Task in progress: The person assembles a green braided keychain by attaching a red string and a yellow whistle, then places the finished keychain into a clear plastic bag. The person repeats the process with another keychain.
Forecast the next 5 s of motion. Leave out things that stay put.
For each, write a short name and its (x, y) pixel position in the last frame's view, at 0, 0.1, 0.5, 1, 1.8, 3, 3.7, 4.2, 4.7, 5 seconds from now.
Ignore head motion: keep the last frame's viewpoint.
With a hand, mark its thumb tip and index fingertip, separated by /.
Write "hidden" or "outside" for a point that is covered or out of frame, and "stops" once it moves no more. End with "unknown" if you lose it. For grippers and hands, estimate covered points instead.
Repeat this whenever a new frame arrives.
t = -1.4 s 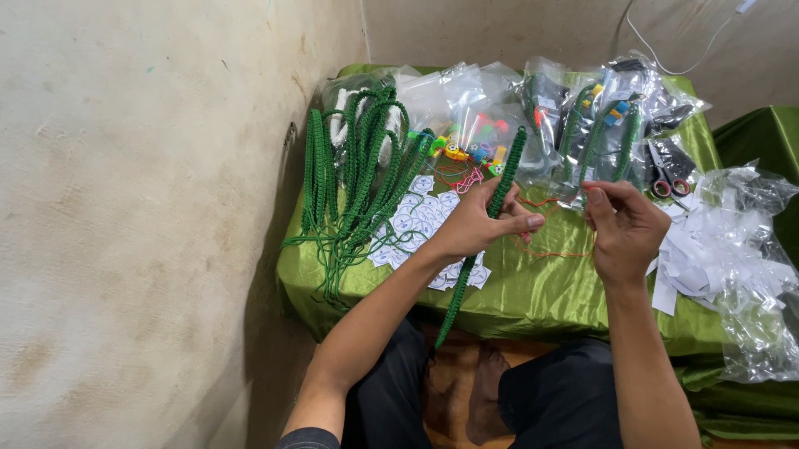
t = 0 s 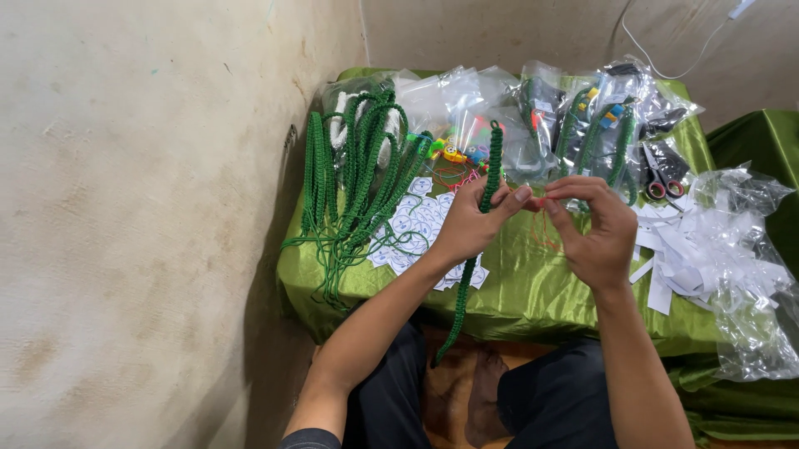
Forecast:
green braided cord: (472, 262) (469, 268) (470, 275) (460, 280) (450, 293) (441, 298) (437, 309) (506, 272) (432, 304) (432, 304)
yellow whistle with red string: (544, 234) (563, 243) (596, 244) (586, 242) (590, 244) (582, 240) (553, 272) (554, 284) (572, 244) (537, 246)
left hand: (538, 185)/(499, 204) (518, 184)/(538, 215) (516, 192)/(540, 193) (513, 198)/(532, 204) (528, 219)/(545, 204) (529, 237)/(528, 223) (526, 273)/(528, 266) (536, 286)/(536, 271) (518, 247)/(523, 237) (521, 245)/(519, 233)
right hand: (544, 197)/(550, 196) (567, 188)/(573, 184) (555, 159)/(560, 146) (550, 172)/(555, 160) (565, 197)/(562, 176) (548, 225)/(545, 215) (550, 272)/(560, 255) (550, 287)/(562, 270) (537, 252)/(534, 234) (539, 254)/(540, 236)

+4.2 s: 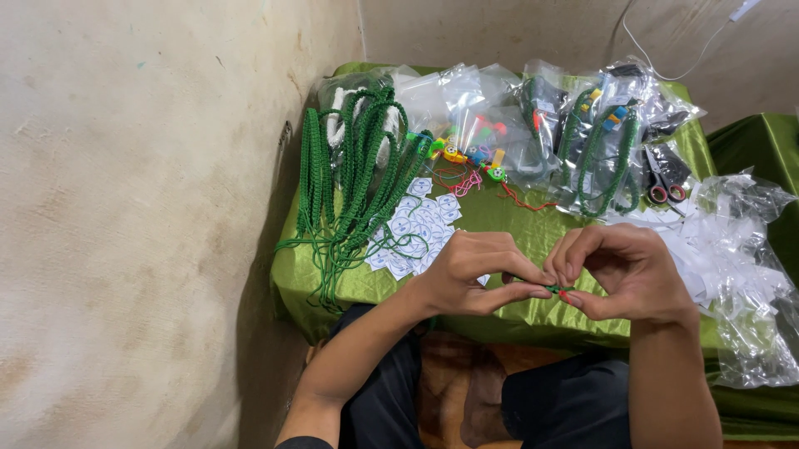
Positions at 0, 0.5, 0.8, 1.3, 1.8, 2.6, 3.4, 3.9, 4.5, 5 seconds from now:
green braided cord: (514, 282) (436, 314) (437, 313) (496, 246) (493, 256) (503, 262) (497, 252) (467, 238) (480, 248) (475, 249)
yellow whistle with red string: (564, 296) (583, 253) (546, 254) (581, 253) (531, 260) (544, 271) (567, 266) (471, 293) (480, 302) (479, 292)
left hand: (547, 297)/(548, 283) (528, 256)/(534, 247) (531, 254)/(530, 242) (532, 263)/(522, 240) (526, 262)/(517, 255) (537, 274)/(527, 260) (523, 255)/(539, 243) (503, 228)/(512, 238) (521, 240)/(514, 268) (521, 251)/(520, 263)
right hand: (561, 299)/(573, 281) (546, 261)/(544, 242) (548, 263)/(549, 244) (535, 247)/(548, 241) (528, 273)/(547, 260) (550, 265)/(555, 242) (591, 211)/(622, 207) (635, 180)/(618, 175) (523, 246)/(514, 234) (576, 225)/(572, 222)

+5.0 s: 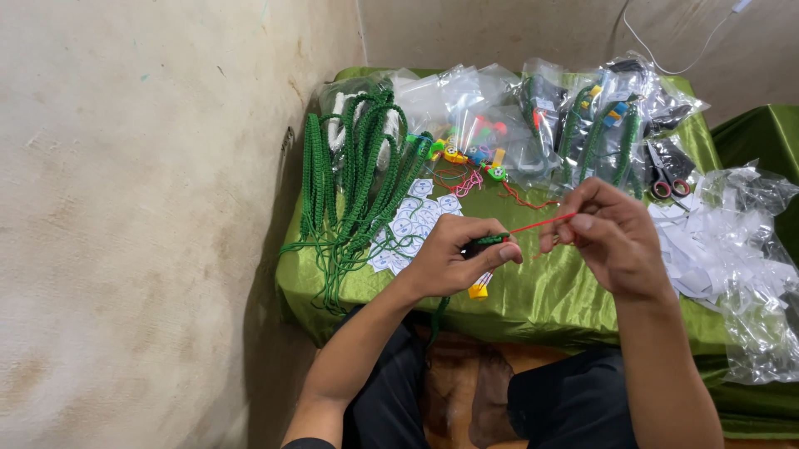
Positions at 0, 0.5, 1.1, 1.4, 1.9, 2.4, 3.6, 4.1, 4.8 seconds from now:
green braided cord: (472, 247) (461, 237) (460, 234) (465, 233) (472, 262) (457, 265) (492, 285) (485, 284) (484, 289)
yellow whistle with red string: (478, 291) (492, 260) (503, 239) (517, 239) (534, 220) (500, 209) (556, 281) (542, 268) (530, 274)
left hand: (517, 249)/(517, 260) (502, 225)/(512, 239) (501, 217)/(515, 223) (505, 218)/(519, 230) (499, 203)/(516, 206) (474, 189)/(490, 191) (537, 263)/(545, 256) (527, 247)/(535, 250) (530, 256)/(540, 255)
right hand: (573, 221)/(569, 219) (661, 200)/(650, 201) (644, 214)/(648, 215) (616, 236)/(612, 232) (508, 248)/(504, 208) (496, 235)/(494, 224) (549, 230)/(545, 227) (566, 224)/(566, 217) (670, 223)/(668, 209)

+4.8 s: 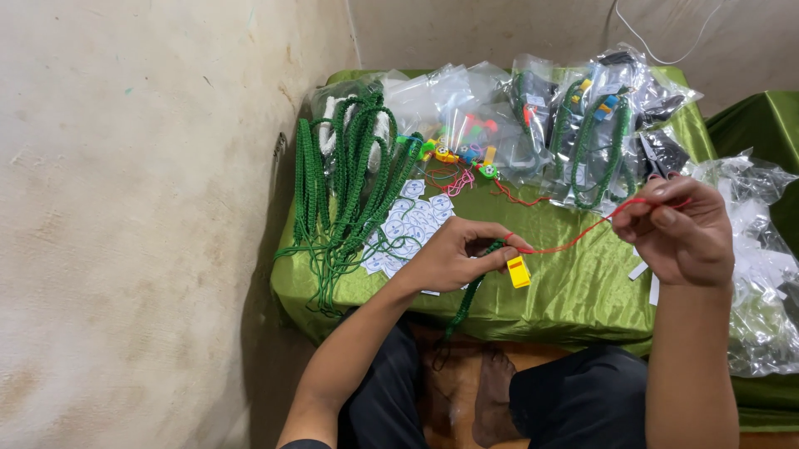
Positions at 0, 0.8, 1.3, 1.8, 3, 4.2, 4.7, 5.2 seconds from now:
green braided cord: (473, 287) (469, 297) (465, 295) (455, 303) (449, 304) (448, 294) (456, 278) (451, 293)
yellow whistle with red string: (519, 271) (520, 277) (511, 274) (514, 283) (477, 293) (487, 276) (510, 288) (513, 265)
left hand: (518, 253)/(529, 251) (508, 251)/(517, 256) (504, 244)/(512, 255) (508, 258)/(525, 267) (489, 268)/(500, 285) (486, 264)/(507, 268) (508, 287)/(501, 268) (512, 265)/(502, 248)
right hand: (658, 215)/(655, 201) (524, 241)/(508, 238) (504, 255)/(492, 244) (521, 259)/(511, 252) (521, 263)/(517, 260) (619, 213)/(628, 181) (620, 204)/(626, 176) (616, 198)/(637, 178)

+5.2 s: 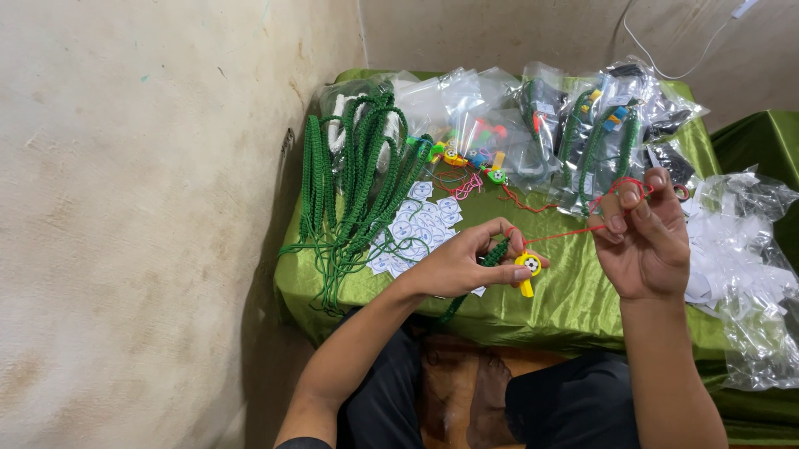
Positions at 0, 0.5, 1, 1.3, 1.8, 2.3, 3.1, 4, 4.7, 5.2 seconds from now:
green braided cord: (464, 297) (457, 303) (453, 307) (454, 307) (464, 304) (467, 304) (465, 286) (461, 287) (461, 295) (461, 280)
yellow whistle with red string: (527, 271) (527, 240) (519, 242) (526, 262) (531, 273) (537, 244) (517, 245) (516, 249) (504, 215) (483, 176)
left hand: (527, 272)/(517, 254) (532, 248)/(516, 223) (532, 249)/(532, 244) (537, 272)/(534, 269) (538, 256)/(552, 258) (535, 261)/(545, 258) (516, 234)/(539, 223) (509, 229)/(531, 230) (523, 250)/(513, 203) (483, 194)/(484, 176)
right hand: (633, 209)/(655, 190) (630, 188)/(650, 178) (637, 190)/(659, 177) (637, 198)/(664, 183) (588, 140)/(619, 121) (611, 121)/(681, 119) (629, 121)/(648, 112) (529, 242)/(511, 229) (553, 224)/(551, 229) (545, 243)/(534, 242)

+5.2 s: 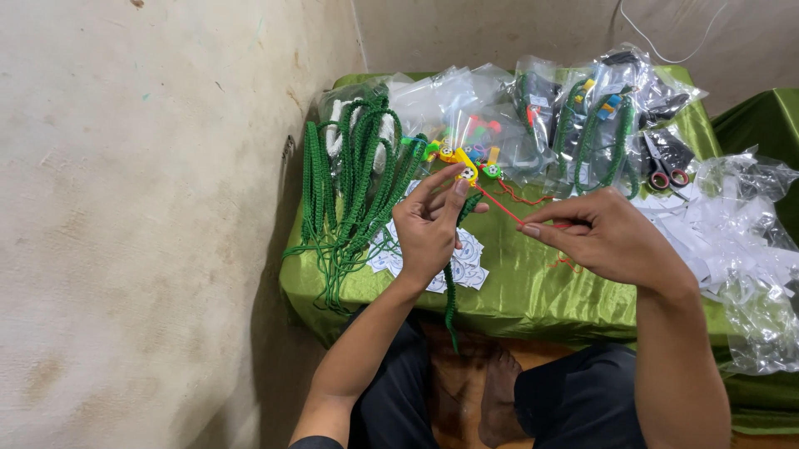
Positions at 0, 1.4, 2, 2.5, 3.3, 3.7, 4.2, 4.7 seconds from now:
green braided cord: (448, 272) (459, 255) (462, 166) (542, 114) (692, 71) (786, 94) (745, 63) (667, 51)
yellow whistle with red string: (466, 170) (561, 188) (661, 164) (576, 235) (600, 263) (655, 228) (624, 209) (635, 208)
clear plastic bag: hidden hidden hidden hidden hidden (477, 94) (475, 103) (475, 58)
left hand: (465, 187)/(466, 170) (496, 238)/(500, 233) (412, 182)/(432, 156) (570, 111)/(608, 74) unknown
right hand: (529, 232)/(521, 232) (559, 174)/(564, 176) (634, 169)/(634, 163) (590, 175)/(596, 98) (695, 48)/(662, 14) outside (780, 7)/outside (618, 45)/(630, 37)

